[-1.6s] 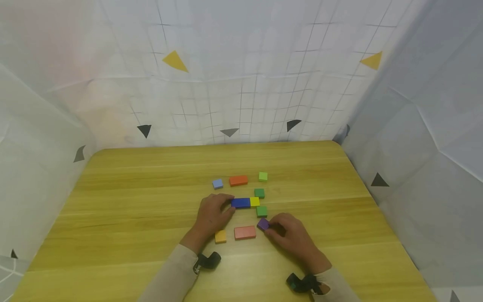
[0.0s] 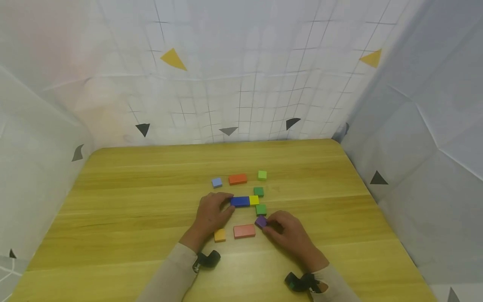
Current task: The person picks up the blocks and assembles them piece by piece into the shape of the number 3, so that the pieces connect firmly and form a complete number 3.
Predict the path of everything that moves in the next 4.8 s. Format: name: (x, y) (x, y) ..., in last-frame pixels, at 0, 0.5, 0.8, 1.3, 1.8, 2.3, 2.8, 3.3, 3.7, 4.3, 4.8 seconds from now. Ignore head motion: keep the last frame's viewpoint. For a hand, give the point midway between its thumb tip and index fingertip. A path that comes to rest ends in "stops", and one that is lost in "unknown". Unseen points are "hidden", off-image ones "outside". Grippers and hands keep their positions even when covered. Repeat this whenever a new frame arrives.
left hand: (239, 201) (237, 201) (236, 202) (236, 207) (236, 211) (238, 218) (240, 222) (242, 225) (242, 228) (243, 231) (245, 231)

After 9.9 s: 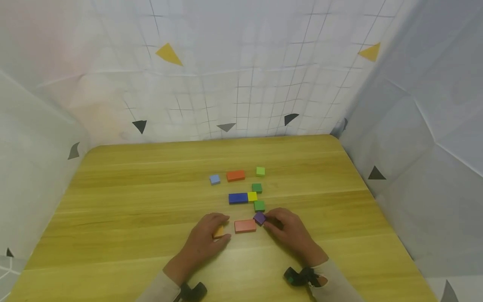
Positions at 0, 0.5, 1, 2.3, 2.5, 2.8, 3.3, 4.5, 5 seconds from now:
orange square block: (219, 232) (219, 232) (218, 231) (220, 232) (220, 231) (221, 230) (222, 229) (226, 225) (227, 224)
left hand: (234, 227) (229, 229) (227, 230) (226, 232) (227, 232) (228, 230) (229, 229) (233, 226) (234, 225)

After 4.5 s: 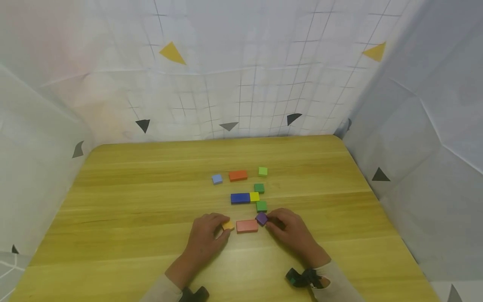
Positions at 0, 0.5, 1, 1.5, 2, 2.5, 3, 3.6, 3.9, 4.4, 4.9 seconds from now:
left hand: (235, 226) (235, 225) (236, 225) (236, 225) (236, 224) (237, 222) (235, 212) (234, 208) (235, 203) (234, 200) (237, 195)

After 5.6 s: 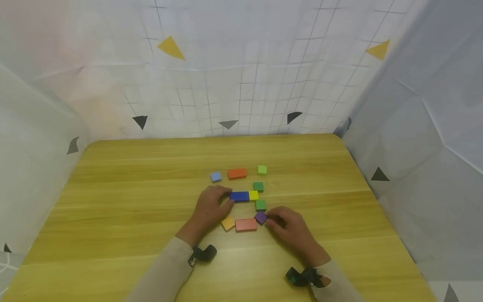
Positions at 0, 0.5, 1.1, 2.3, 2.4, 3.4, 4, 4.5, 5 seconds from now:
right hand: (272, 219) (273, 210) (274, 203) (272, 192) (272, 192) (271, 183) (271, 179) (271, 173) (271, 172)

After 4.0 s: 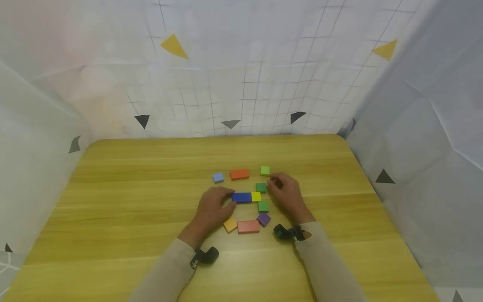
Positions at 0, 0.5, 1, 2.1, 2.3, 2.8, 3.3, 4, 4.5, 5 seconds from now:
right hand: (273, 180) (274, 174) (274, 173) (272, 170) (271, 171) (270, 173) stops

